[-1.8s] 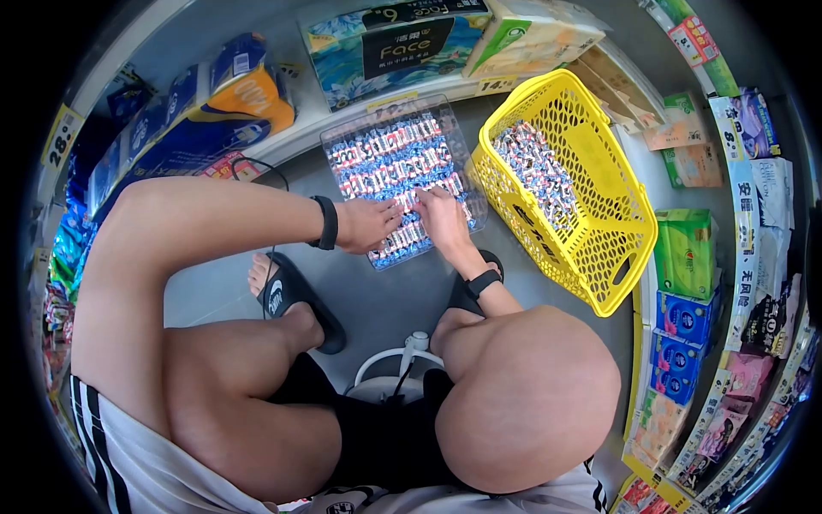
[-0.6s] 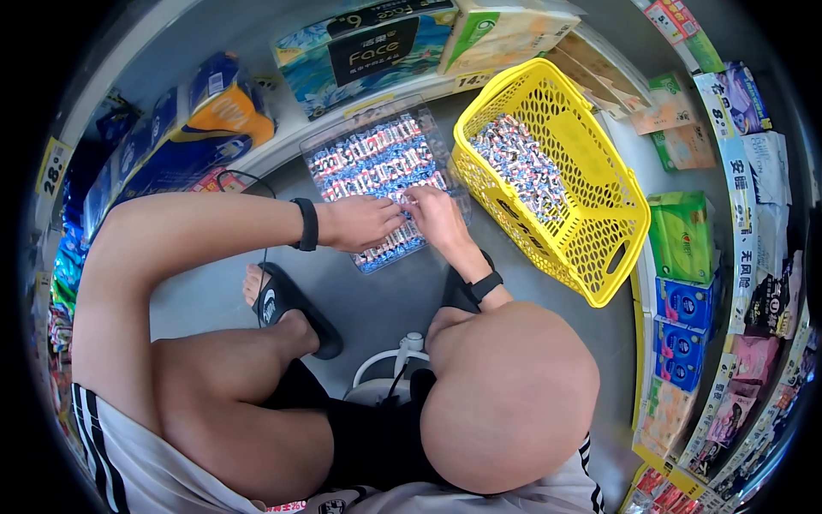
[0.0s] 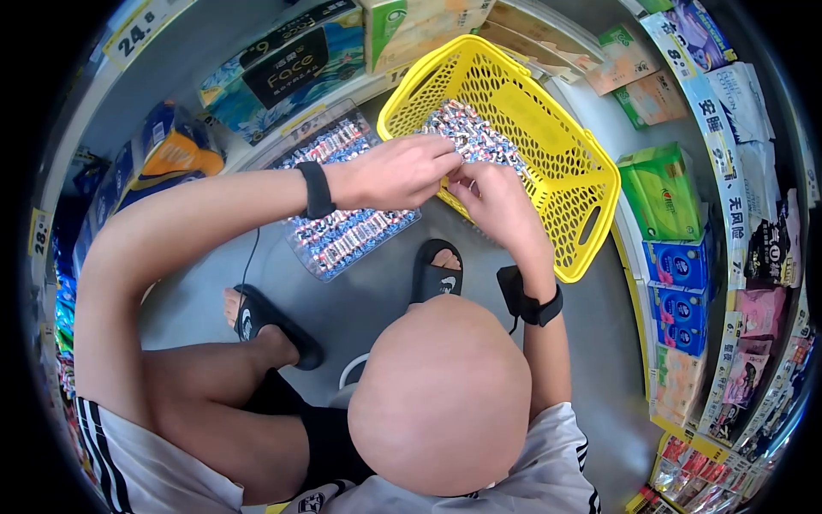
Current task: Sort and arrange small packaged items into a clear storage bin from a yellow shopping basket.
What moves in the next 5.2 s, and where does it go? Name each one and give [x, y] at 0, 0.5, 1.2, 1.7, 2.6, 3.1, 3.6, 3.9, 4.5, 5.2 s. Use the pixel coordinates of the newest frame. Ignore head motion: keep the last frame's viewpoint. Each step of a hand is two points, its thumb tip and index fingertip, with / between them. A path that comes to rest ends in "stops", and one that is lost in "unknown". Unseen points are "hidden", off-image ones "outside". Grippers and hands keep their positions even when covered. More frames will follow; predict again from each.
blue and white wrapped candy: hidden hidden hidden hidden [493, 135] [450, 160] [390, 186] [358, 204] [356, 203] [364, 196]
left hand: [441, 178]/[445, 171] [451, 141]/[445, 142] [439, 149]/[436, 145] [435, 146]/[436, 144] [465, 147]/[467, 147] [439, 163]/[450, 149] [374, 196]/[378, 181] [341, 209]/[347, 199] [336, 213]/[347, 206] [336, 216]/[354, 202]
right hand: [457, 183]/[458, 179] [472, 152]/[470, 137] [453, 181]/[439, 161] [461, 180]/[441, 162] [484, 166]/[479, 157] [461, 175]/[459, 151] [403, 186]/[407, 184] [373, 207]/[373, 205] [355, 219]/[356, 205] [365, 199]/[368, 193]

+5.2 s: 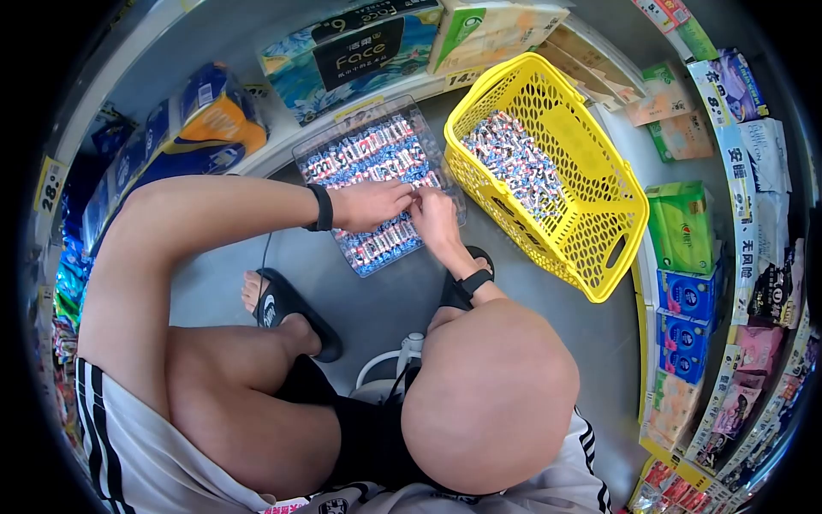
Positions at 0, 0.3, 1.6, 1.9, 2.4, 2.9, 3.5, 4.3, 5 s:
left hand: [384, 212]/[404, 200] [373, 219]/[393, 201] [435, 219]/[443, 204] [503, 202]/[503, 192] [540, 181]/[532, 177] [536, 188]/[532, 189] [510, 193]/[510, 198] [524, 196]/[516, 194] [540, 182]/[541, 183]
right hand: [412, 199]/[416, 193] [411, 206]/[413, 197] [454, 198]/[452, 188] [515, 191]/[514, 179] [555, 177]/[558, 166] [542, 193]/[544, 185] [532, 221]/[517, 211] [533, 221]/[527, 208] [545, 197]/[543, 189]

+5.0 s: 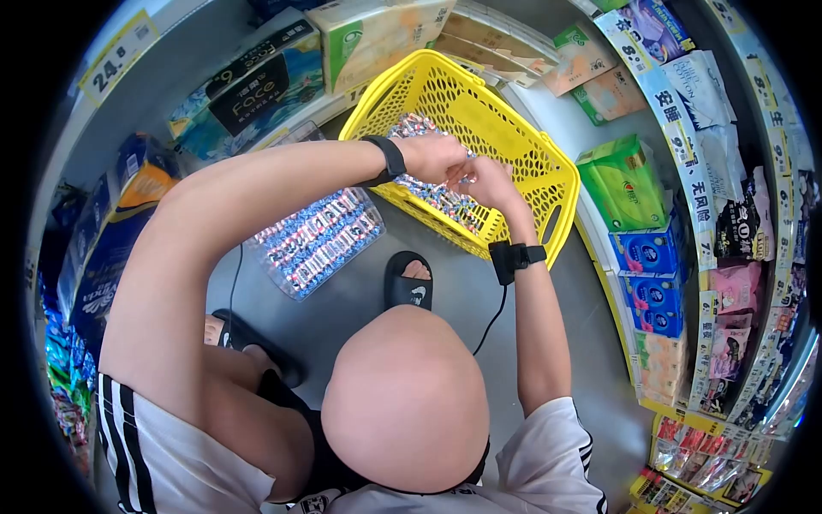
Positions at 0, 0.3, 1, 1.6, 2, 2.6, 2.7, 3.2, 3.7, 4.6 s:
blue and white wrapped candy: [467, 170] [434, 169] [376, 181] [332, 220] [325, 219] [331, 207] [330, 212] stops
left hand: [444, 175]/[446, 176] [426, 177]/[433, 165] [363, 188]/[366, 171] [313, 230]/[321, 219] [315, 228]/[321, 212] [320, 207]/[324, 185] [308, 212]/[314, 193] [297, 257]/[323, 222] [298, 263]/[322, 220] [304, 263]/[320, 219]
right hand: [456, 188]/[454, 181] [435, 193]/[431, 185] [387, 183]/[393, 177] [338, 226]/[338, 224] [327, 233]/[327, 216] [335, 214]/[341, 203] [335, 215]/[342, 205] [334, 219]/[331, 209] stops

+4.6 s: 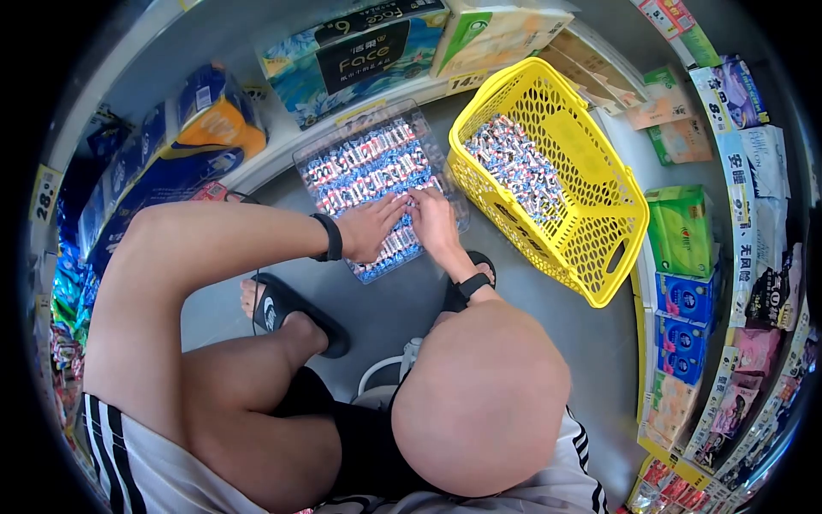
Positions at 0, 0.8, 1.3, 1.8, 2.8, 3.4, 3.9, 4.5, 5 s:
blue and white wrapped candy: hidden hidden hidden hidden hidden [537, 181] [562, 180] [542, 176] [501, 193]
left hand: [376, 245]/[401, 203] [445, 234]/[462, 225] [543, 199]/[544, 200] [533, 167]/[530, 164] [497, 176]/[499, 174] [517, 181]/[519, 185] [541, 177]/[544, 179] [532, 176]/[543, 169] [485, 193]/[515, 185]
right hand: [414, 204]/[413, 189] [477, 218]/[471, 208] [570, 182]/[564, 169] [552, 183]/[546, 167] [519, 204]/[499, 188] [557, 203]/[525, 191] [562, 194]/[561, 179] [544, 178]/[544, 178] [507, 204]/[509, 203]

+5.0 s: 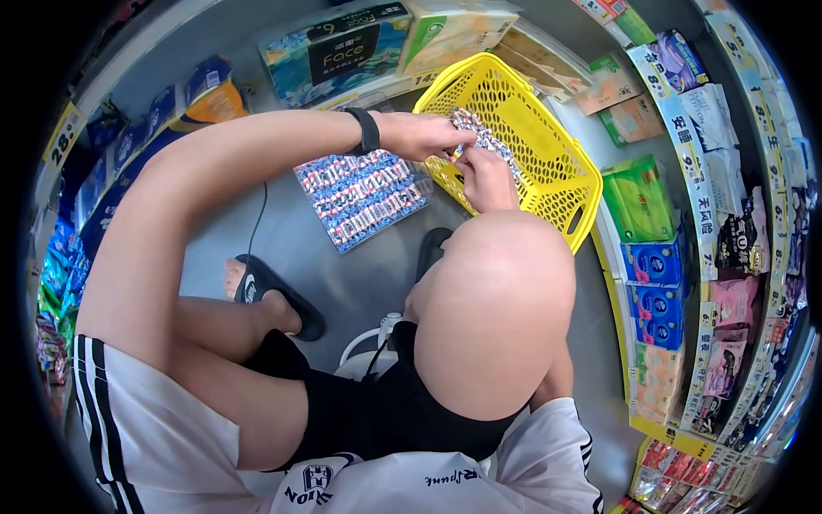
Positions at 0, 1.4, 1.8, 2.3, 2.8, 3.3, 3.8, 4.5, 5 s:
blue and white wrapped candy: [456, 153] [385, 178] [383, 179] [385, 180] [384, 180] hidden hidden hidden hidden
left hand: [442, 153]/[467, 144] [360, 187]/[376, 178] [364, 190]/[374, 181] [362, 193]/[374, 183] [360, 193]/[375, 182] [396, 188]/[405, 180] [494, 169]/[497, 164] [497, 147]/[494, 148] [496, 170]/[494, 171]
right hand: [462, 163]/[464, 161] [390, 176]/[391, 172] [388, 177]/[388, 168] [390, 184]/[387, 172] [389, 184]/[387, 172] [407, 186]/[407, 176] [496, 171]/[495, 163] [508, 157]/[503, 148] [505, 190]/[500, 185]

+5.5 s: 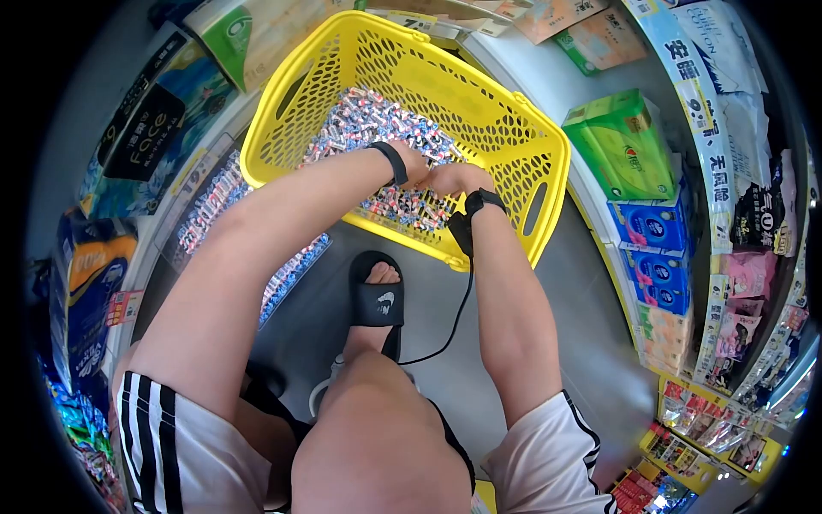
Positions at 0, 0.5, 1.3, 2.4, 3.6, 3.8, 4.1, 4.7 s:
blue and white wrapped candy: hidden hidden hidden [319, 219] [296, 251] [289, 251] [274, 247] [277, 222]
left hand: [405, 180]/[412, 180] [403, 183]/[413, 182] [405, 177]/[411, 179] [301, 221]/[302, 203] [282, 258]/[278, 244] [269, 260]/[270, 250] [258, 250]/[259, 241] [252, 229]/[253, 202]
right hand: [433, 196]/[418, 184] [434, 200]/[426, 185] [436, 189]/[424, 182] [326, 220]/[331, 209] [306, 244]/[313, 244] [297, 249]/[303, 254] [285, 247]/[288, 238] [277, 228]/[282, 220]

